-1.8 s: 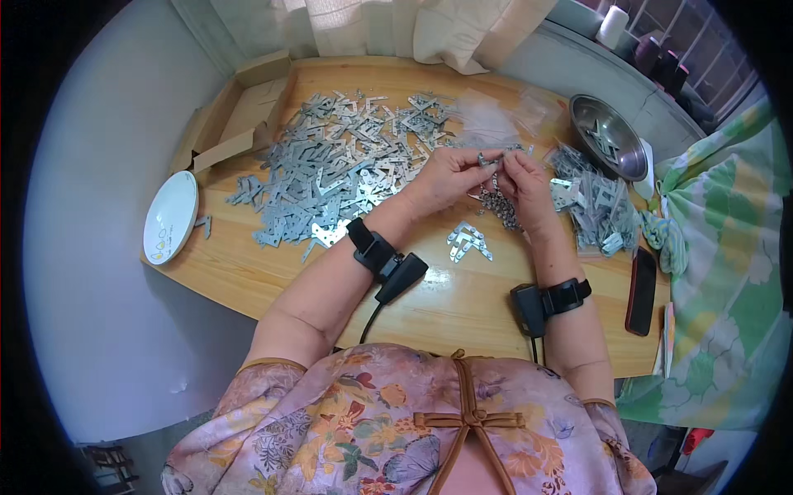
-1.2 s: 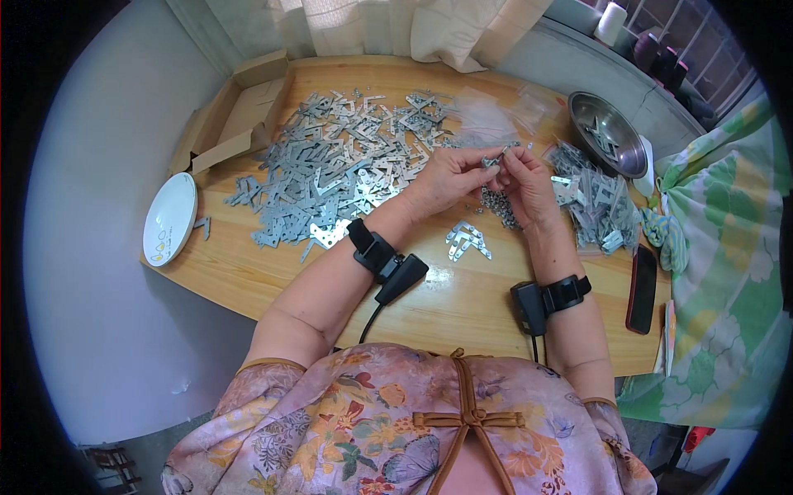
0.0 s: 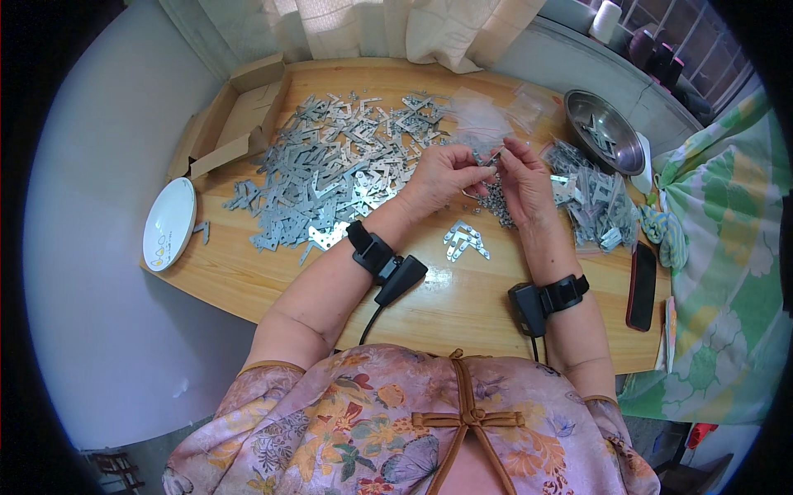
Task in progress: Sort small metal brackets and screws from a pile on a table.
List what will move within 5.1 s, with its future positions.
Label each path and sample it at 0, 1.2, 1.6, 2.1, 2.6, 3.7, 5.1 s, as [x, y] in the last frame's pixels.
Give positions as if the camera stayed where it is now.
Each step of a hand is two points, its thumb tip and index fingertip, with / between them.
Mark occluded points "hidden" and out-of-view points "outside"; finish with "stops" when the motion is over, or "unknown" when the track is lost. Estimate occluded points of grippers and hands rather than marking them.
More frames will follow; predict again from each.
left hand: [489, 170]/[490, 171] [483, 158]/[488, 171] [469, 141]/[474, 161] [480, 147]/[498, 162] [476, 144]/[486, 168] [471, 152]/[491, 162] [483, 161]/[486, 157]
right hand: [504, 154]/[503, 140] [497, 153]/[502, 133] [503, 150]/[513, 130] [494, 155]/[518, 123] [479, 170]/[492, 129] [477, 170]/[497, 125] [471, 175]/[482, 128]

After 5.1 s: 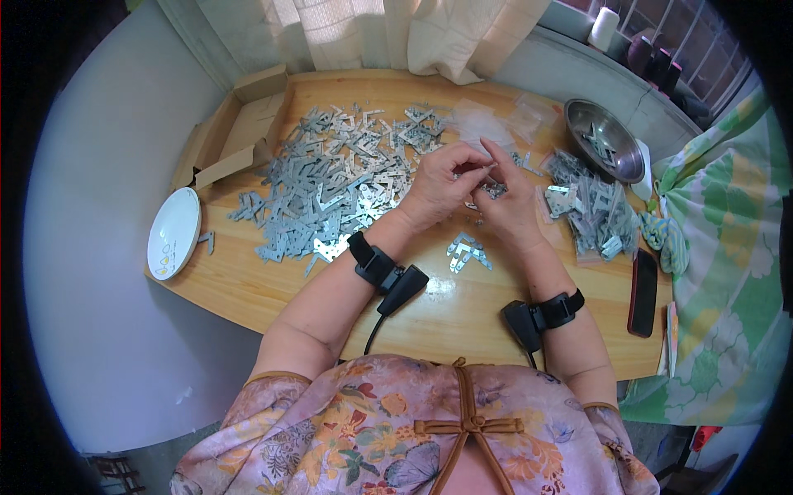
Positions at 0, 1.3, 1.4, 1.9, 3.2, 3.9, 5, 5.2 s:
small L-shaped metal bracket: [488, 177] [496, 171] [495, 169] [481, 158] stops
left hand: [486, 173]/[488, 169] [483, 174]/[483, 167] [482, 173]/[482, 166] [473, 161]/[475, 162] stops
right hand: [474, 187]/[485, 140] [486, 183]/[504, 134] [487, 183]/[504, 135] [490, 179]/[496, 156] [491, 177]/[496, 171] stops

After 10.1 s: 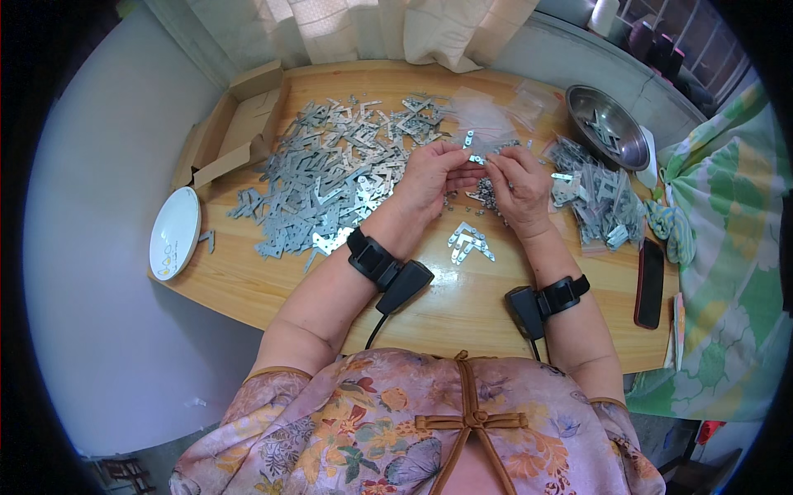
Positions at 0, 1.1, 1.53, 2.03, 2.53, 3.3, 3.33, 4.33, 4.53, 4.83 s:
small L-shaped metal bracket: [468, 146] [468, 147] [472, 146] [475, 149] [475, 147] [478, 140] [478, 140] [483, 141] [486, 145] [490, 145]
left hand: [467, 149]/[470, 150] [466, 146]/[465, 148] [468, 146]/[467, 147] [472, 153]/[468, 153] [472, 152]/[470, 152] [475, 153]/[471, 150] [475, 153]/[472, 151] [481, 156]/[476, 154] stops
right hand: [490, 166]/[494, 159] [491, 164]/[488, 154] [493, 166]/[490, 157] [487, 171]/[487, 166] [485, 169]/[484, 166] [490, 157]/[493, 162] [490, 157]/[493, 163] [499, 153]/[495, 162] stops

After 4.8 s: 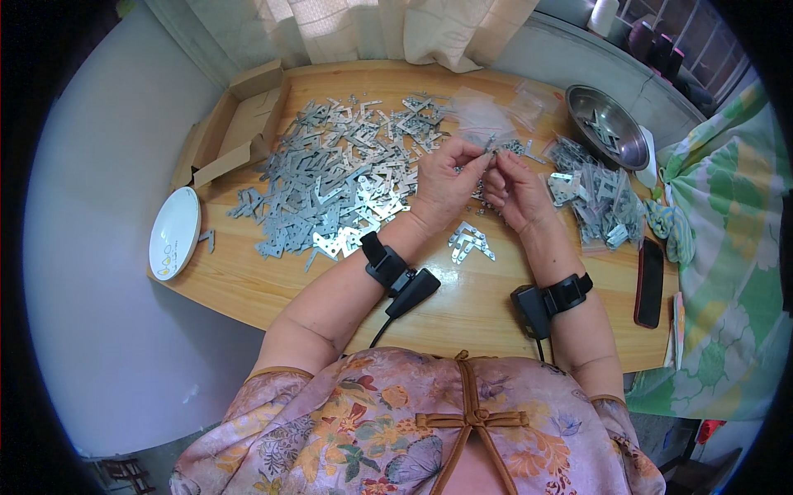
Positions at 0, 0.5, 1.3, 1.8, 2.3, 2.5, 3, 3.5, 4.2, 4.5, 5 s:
small L-shaped metal bracket: [491, 145] [475, 131] [476, 236] [467, 222] stops
left hand: [485, 159]/[482, 155] [472, 141]/[470, 139] [468, 237]/[466, 233] [435, 183]/[431, 174] [348, 152]/[343, 144] [332, 154]/[328, 146] [342, 143]/[339, 125] [311, 145]/[308, 131] [321, 143]/[309, 140] [323, 147]/[320, 143] [327, 144]/[319, 134]
right hand: [502, 153]/[496, 161] [513, 152]/[508, 160] [496, 167]/[499, 163] [498, 163]/[500, 160] [493, 177]/[485, 172] [487, 181]/[479, 177] stops

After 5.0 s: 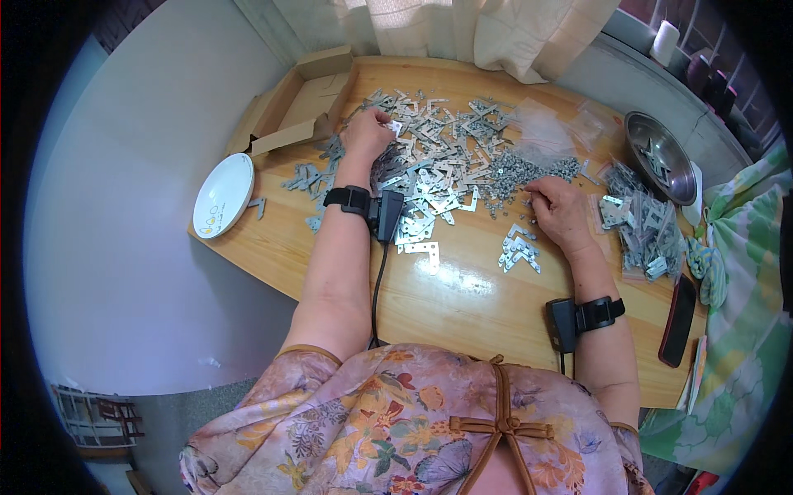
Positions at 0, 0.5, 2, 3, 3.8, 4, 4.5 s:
wider L-shaped metal bracket: [394, 127] [390, 109] [523, 150] [523, 161] [529, 165] stops
left hand: [390, 134]/[383, 123] [400, 117]/[393, 109] [522, 148]/[524, 156] [523, 161]/[530, 160] [528, 165]/[537, 160] [532, 167]/[541, 162] [536, 168]/[544, 164]

